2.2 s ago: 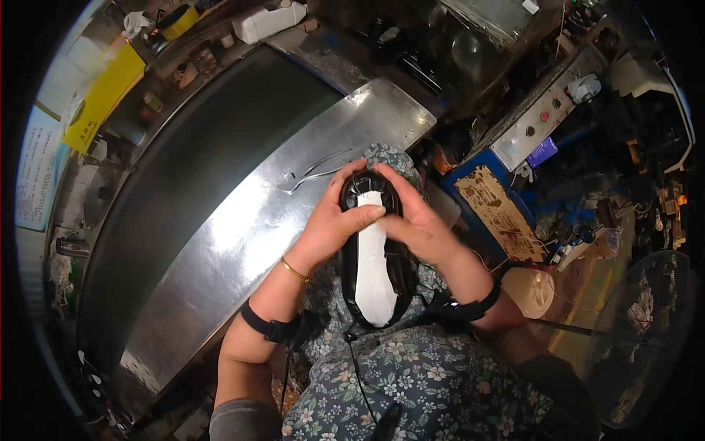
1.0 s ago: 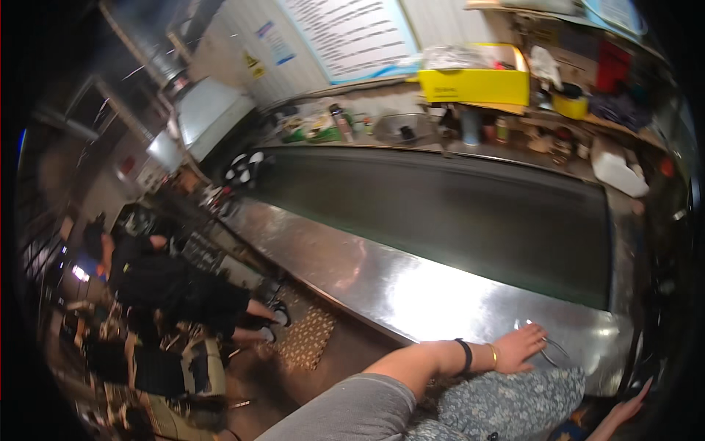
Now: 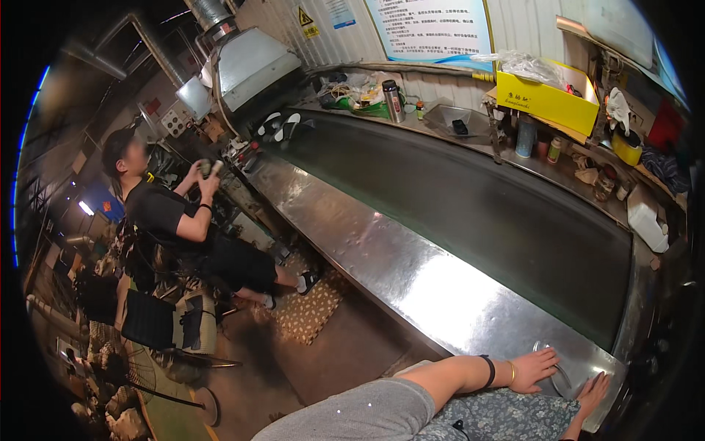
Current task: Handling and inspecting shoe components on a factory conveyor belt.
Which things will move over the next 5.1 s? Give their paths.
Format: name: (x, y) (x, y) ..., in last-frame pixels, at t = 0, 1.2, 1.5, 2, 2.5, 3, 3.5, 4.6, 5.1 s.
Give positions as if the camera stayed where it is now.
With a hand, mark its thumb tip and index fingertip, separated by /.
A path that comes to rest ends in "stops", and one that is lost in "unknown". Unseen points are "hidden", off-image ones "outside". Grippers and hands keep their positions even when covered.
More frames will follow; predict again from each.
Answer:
black leather boot with white insole: hidden (378, 250) (378, 250) (378, 250) (378, 250) (378, 250) (378, 250) (516, 408) outside
right hand: (592, 382)/(605, 374) (593, 382)/(605, 374) (593, 384)/(605, 375) (592, 383)/(604, 375) (592, 383)/(604, 375) (592, 383)/(604, 375) (578, 431)/(586, 425) (583, 439)/(599, 420) outside

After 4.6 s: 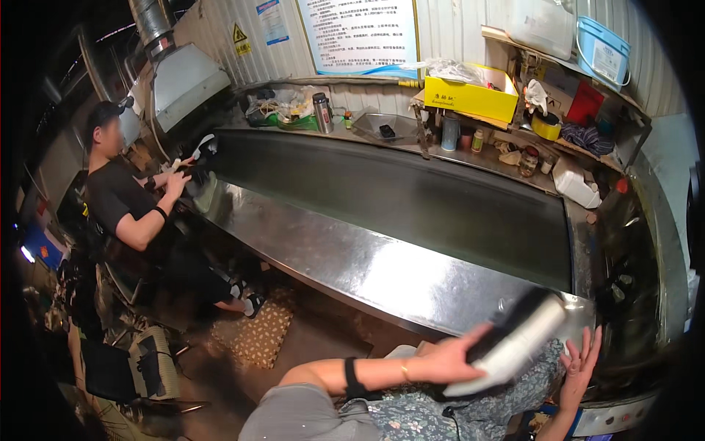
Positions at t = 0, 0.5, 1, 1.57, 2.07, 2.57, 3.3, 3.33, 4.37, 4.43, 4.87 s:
black leather boot with white insole: (509, 344) (523, 403) (533, 402) (527, 409) (537, 404) (536, 386) (542, 393) (546, 394) (558, 379) (550, 381) (546, 396)
left hand: (476, 375)/(484, 323) (570, 352)/(563, 361) (552, 390)/(570, 359) (557, 389)/(573, 363) (547, 382)/(561, 357) (521, 372)/(526, 349) (557, 357)/(562, 354) (553, 370)/(562, 358) (529, 392)/(552, 342) (532, 388)/(553, 340) (533, 404)/(552, 359)
right hand: (584, 353)/(590, 337) (559, 395)/(564, 373) (532, 413)/(548, 405) (524, 409)/(532, 400) (522, 410)/(538, 397) (520, 395)/(542, 391) (541, 402)/(546, 390) (554, 400)/(558, 385) (544, 389)/(568, 358) (539, 397)/(563, 370) (513, 423)/(513, 410)

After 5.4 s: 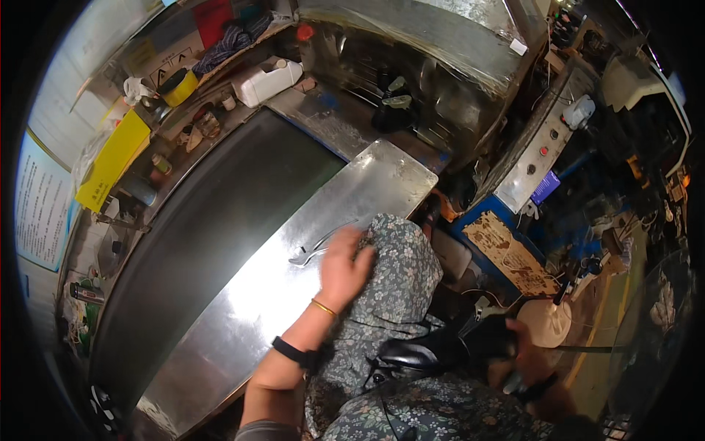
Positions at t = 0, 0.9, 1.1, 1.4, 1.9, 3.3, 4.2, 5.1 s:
black leather boot with white insole: (454, 347) (404, 120) (404, 120) (404, 120) hidden hidden hidden hidden
left hand: (373, 253)/(362, 233) (352, 265)/(337, 242) (353, 255)/(339, 232) (352, 256)/(337, 230) (288, 293)/(267, 276) stops
right hand: (488, 360)/(500, 320) (401, 154)/(405, 140) (391, 184)/(388, 168) (385, 186)/(384, 169) (390, 179)/(390, 164) stops

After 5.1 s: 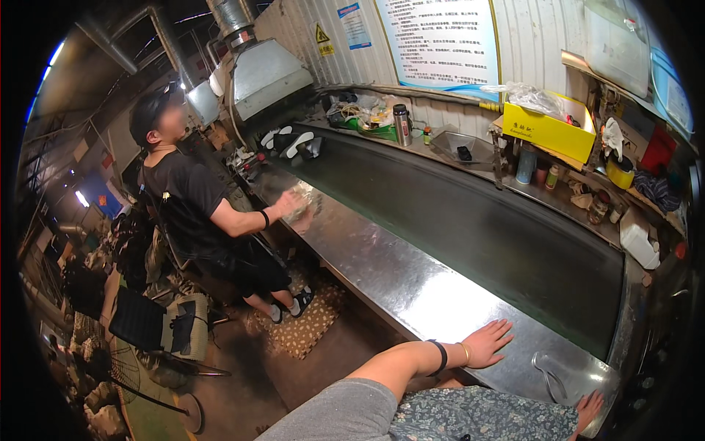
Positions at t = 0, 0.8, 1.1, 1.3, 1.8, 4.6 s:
right hand: (587, 399)/(598, 392) (587, 397)/(597, 392) (626, 391)/(637, 379) unknown

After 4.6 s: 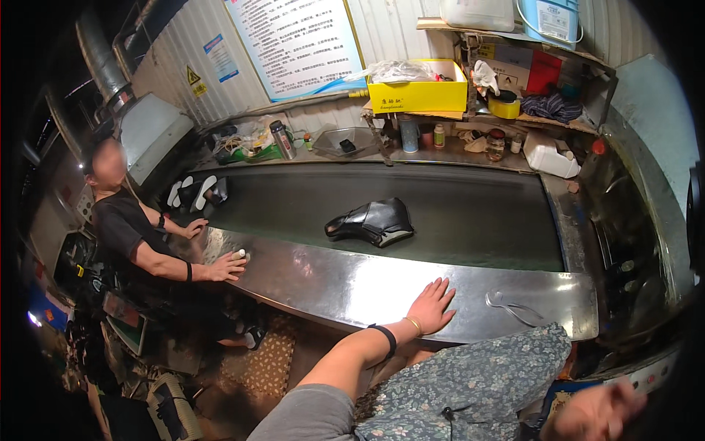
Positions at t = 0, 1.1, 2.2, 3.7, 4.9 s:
black leather boot with white insole: (372, 223) (372, 223) (503, 315) (519, 407) (531, 394)
left hand: (454, 311)/(454, 289) (357, 246)/(346, 227) (442, 331)/(460, 344) (542, 385)/(554, 352) (516, 379)/(523, 364)

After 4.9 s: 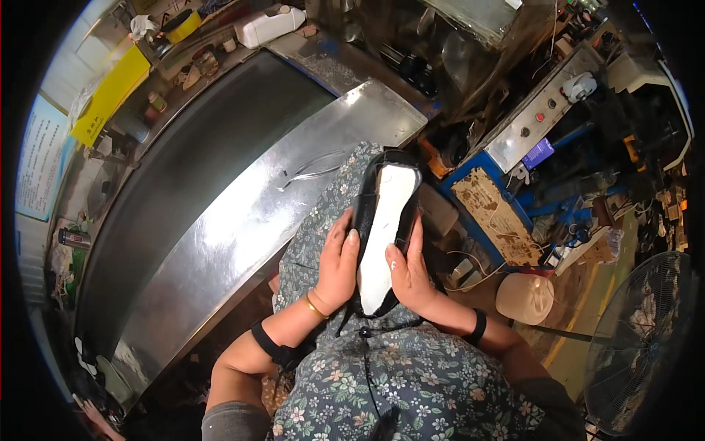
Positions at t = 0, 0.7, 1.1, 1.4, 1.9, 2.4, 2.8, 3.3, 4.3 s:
black leather boot with white insole: (384, 234) (386, 244) (381, 245) (384, 248) (443, 289) (398, 101) (365, 49) hidden hidden
left hand: (354, 233)/(353, 212) (402, 189)/(405, 169) (409, 204)/(405, 167) (416, 234)/(405, 162) (370, 178)/(367, 162) (322, 185)/(310, 166) (329, 180)/(317, 160) (317, 169)/(297, 151) (202, 262)/(183, 275)
right hand: (390, 248)/(419, 210) (411, 179)/(397, 173) (413, 200)/(410, 165) (418, 217)/(413, 165) (493, 276)/(473, 273) (428, 103)/(426, 99) (322, 123)/(319, 114) (321, 158)/(315, 154) (341, 178)/(321, 150)

